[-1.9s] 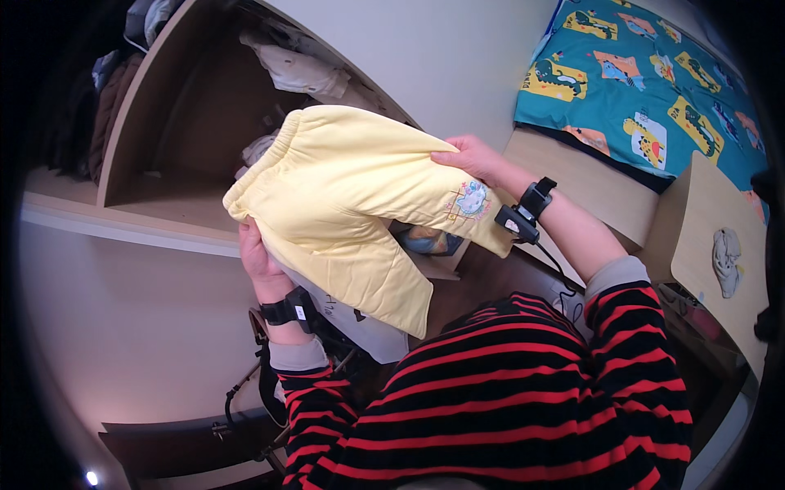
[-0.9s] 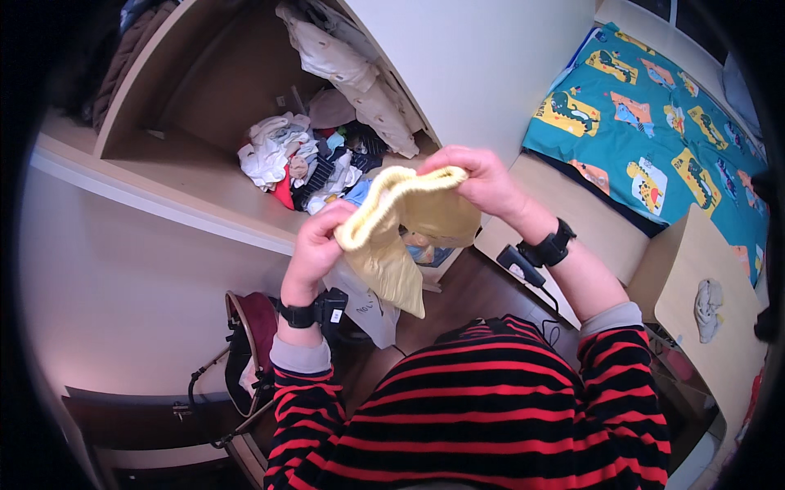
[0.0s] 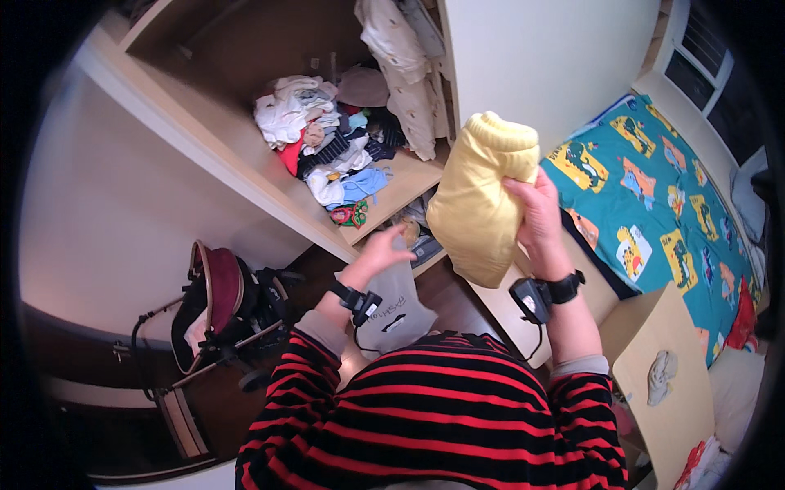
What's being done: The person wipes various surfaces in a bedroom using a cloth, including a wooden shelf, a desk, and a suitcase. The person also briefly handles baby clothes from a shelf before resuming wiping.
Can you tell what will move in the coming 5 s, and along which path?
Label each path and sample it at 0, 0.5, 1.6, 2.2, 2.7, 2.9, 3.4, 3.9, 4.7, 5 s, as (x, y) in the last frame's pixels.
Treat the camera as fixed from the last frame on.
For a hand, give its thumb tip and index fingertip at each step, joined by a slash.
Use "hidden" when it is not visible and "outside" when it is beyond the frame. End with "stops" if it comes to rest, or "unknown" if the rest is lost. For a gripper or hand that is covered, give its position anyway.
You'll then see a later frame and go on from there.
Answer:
yellow baby pants: (482, 196) (486, 230) (528, 240) (541, 260) (457, 244) (473, 226) (485, 230) (481, 252) (476, 277) (463, 300)
translucent plastic bag: (392, 306) (393, 282) (390, 287) (391, 226) (384, 209) (405, 192) (427, 181) (444, 207) (436, 224) (402, 235)
left hand: (414, 257)/(405, 228) (457, 292)/(463, 249) (397, 213)/(397, 222) (280, 161)/(306, 162) (323, 167)/(341, 164) (357, 191)/(349, 183) (426, 233)/(437, 226) (455, 266)/(463, 267) (424, 218)/(418, 225) (448, 242)/(440, 245)
right hand: (506, 182)/(506, 155) (521, 181)/(507, 175) (557, 247)/(529, 237) (569, 261)/(541, 252) (483, 236)/(462, 233) (501, 221)/(479, 217) (521, 237)/(497, 223) (512, 256)/(493, 245) (485, 266)/(489, 229) (457, 284)/(453, 257)

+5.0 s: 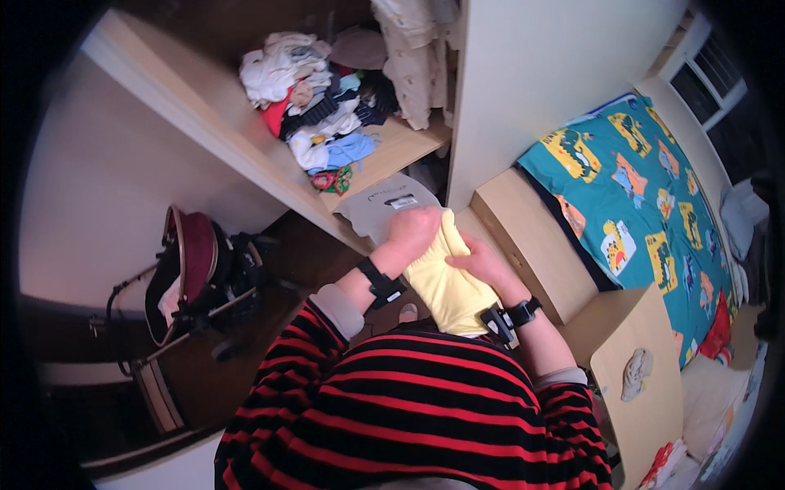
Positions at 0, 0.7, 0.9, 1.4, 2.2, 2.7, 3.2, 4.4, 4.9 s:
yellow baby pants: (450, 279) (474, 306) (490, 308) (485, 317) (480, 276) (492, 262) (462, 253) (386, 265) (333, 172)
translucent plastic bag: (390, 206) (483, 243) (492, 262) (463, 276) (480, 244) (494, 251) (471, 250) (376, 254) (336, 170)
left hand: (439, 217)/(430, 220) (437, 271)/(439, 266) (447, 287)/(452, 278) (465, 301)/(459, 300) (492, 293)/(489, 289) (479, 307)/(480, 302) (477, 304)/(483, 299) (380, 226)/(377, 225) (379, 162)/(373, 158)
right hand: (446, 262)/(443, 233) (487, 289)/(480, 284) (508, 293)/(498, 287) (491, 329)/(490, 305) (489, 284)/(486, 269) (508, 263)/(511, 246) (484, 249)/(481, 241) (399, 283)/(384, 250) (375, 250)/(385, 168)

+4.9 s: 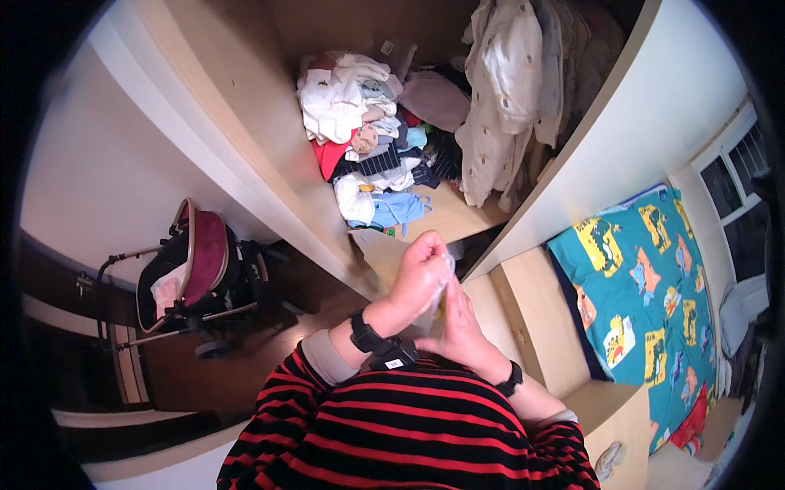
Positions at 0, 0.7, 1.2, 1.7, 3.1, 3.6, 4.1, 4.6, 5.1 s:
yellow baby pants: (395, 263) (452, 33) (326, 41) (366, 38) stops
translucent plastic bag: (402, 269) (460, 40) (318, 51) (359, 43) stops
white patterned baby pants: hidden hidden hidden hidden hidden (399, 164) (383, 163) (412, 148) (490, 229)
stack of assorted baby clothes: (358, 120) (358, 120) (358, 120) (358, 120) (360, 124) (356, 113) (342, 109) stops
left hand: (446, 263)/(441, 261) (406, 205)/(407, 194) (370, 223)/(371, 214) (367, 160)/(378, 174) (344, 148)/(361, 153) (347, 143)/(347, 137) (315, 131)/(330, 117) (317, 128)/(331, 116) (319, 132)/(330, 123)
right hand: (415, 345)/(450, 272) (486, 107)/(482, 68) (324, 86)/(308, 74) (422, 161)/(419, 156) (384, 149)/(391, 145) (394, 123)/(383, 118) (388, 162)/(403, 155) (436, 150)/(437, 143) (521, 234)/(529, 220)

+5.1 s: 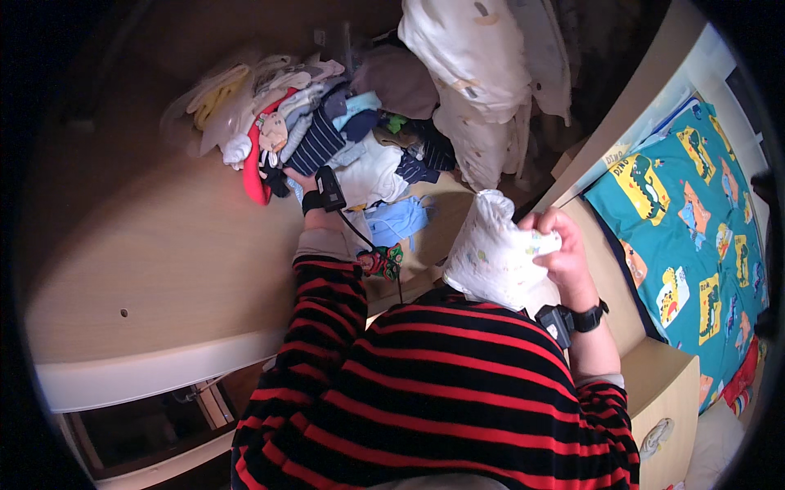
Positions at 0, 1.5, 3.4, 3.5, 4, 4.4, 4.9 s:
white patterned baby pants: (497, 255) (370, 302) (380, 401) (372, 427) (402, 439) (430, 360) (446, 357)
stack of assorted baby clothes: (294, 125) (315, 172) stops
left hand: (282, 165)/(293, 145) (298, 296)/(336, 251) (194, 357)/(222, 304) (203, 362)/(229, 305) (319, 317)/(326, 273) (367, 359)/(387, 311) (413, 398)/(428, 355)
right hand: (538, 261)/(547, 240) (473, 294)/(489, 243) (552, 169)/(535, 143) (504, 260)/(496, 216) (433, 341)/(401, 284) (529, 182)/(489, 157) (552, 158)/(518, 144)

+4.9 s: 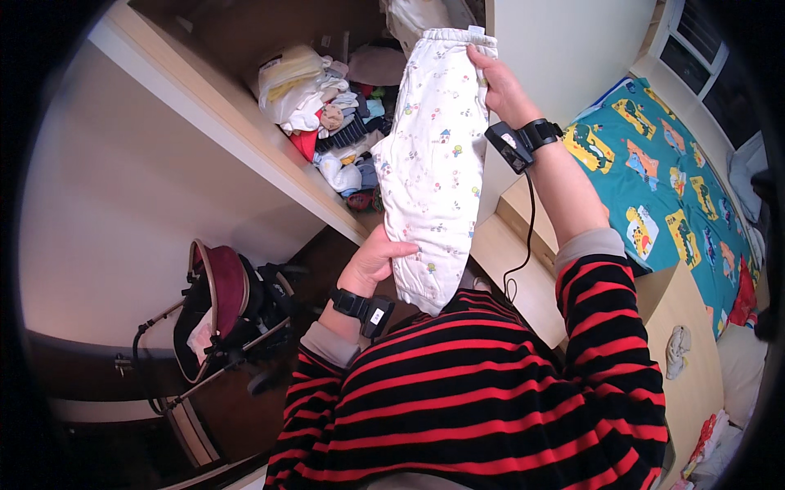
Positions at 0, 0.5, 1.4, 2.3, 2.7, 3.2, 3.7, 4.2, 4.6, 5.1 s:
white patterned baby pants: (435, 171) (434, 164) (412, 227) (433, 203) (407, 132) (291, 11) (260, 66) (271, 50) stops
dusty pink cloth: (375, 66) (375, 66) (375, 66) (375, 66) (375, 66) (375, 66) (375, 66) (378, 69) (382, 7) (380, 49)
left hand: (416, 246)/(422, 210) (385, 213)/(415, 197) (372, 197)/(388, 194) (437, 226)/(435, 210) (404, 167)/(400, 158) (341, 115)/(329, 110) (359, 151)/(358, 151) (343, 133)/(353, 142) (340, 132)/(348, 143) (316, 135)/(334, 129)
right hand: (467, 47)/(451, 51) (459, 54)/(441, 61) (463, 207)/(423, 212) (431, 195)/(439, 183) (429, 160)/(413, 143) (304, 22)/(296, 19) (270, 77)/(272, 70) (401, 80)/(408, 59) (404, 16)/(404, 13) (403, 90)/(399, 76)

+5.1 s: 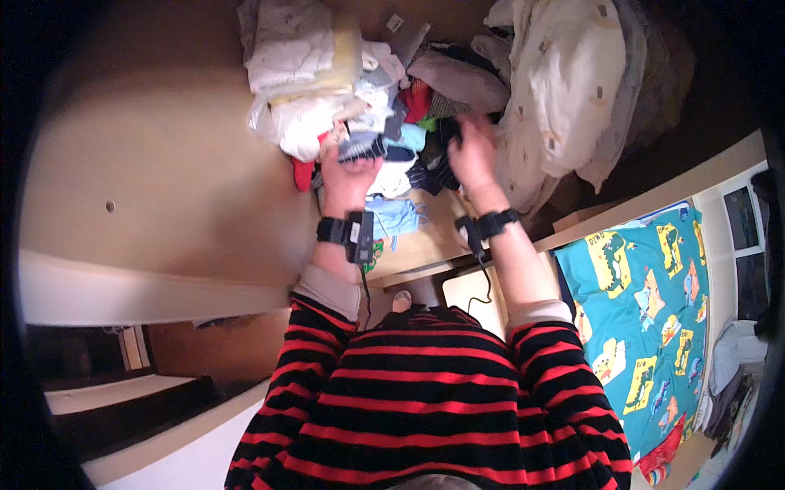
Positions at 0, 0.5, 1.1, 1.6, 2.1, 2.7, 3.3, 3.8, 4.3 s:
stack of assorted baby clothes: (350, 122) (348, 100) (343, 105) (348, 103) (346, 100) (350, 106) (355, 102) stops
blue and mustard garment: hidden hidden (376, 175) (376, 175) (369, 176) (391, 143) hidden hidden hidden
left hand: (330, 149)/(355, 147) (311, 104)/(346, 120) (330, 130)/(344, 136) (299, 118)/(317, 106) (291, 110)/(319, 104) (328, 112)/(347, 112) (342, 115)/(333, 96) (334, 112)/(336, 94) (358, 127)/(340, 100)
right hand: (461, 141)/(465, 121) (391, 178)/(402, 172) (390, 93)/(383, 91) (414, 136)/(406, 141) (379, 178)/(379, 180) (384, 115)/(376, 106) (380, 173)/(384, 169) (384, 118)/(373, 119) (352, 179)/(367, 152)

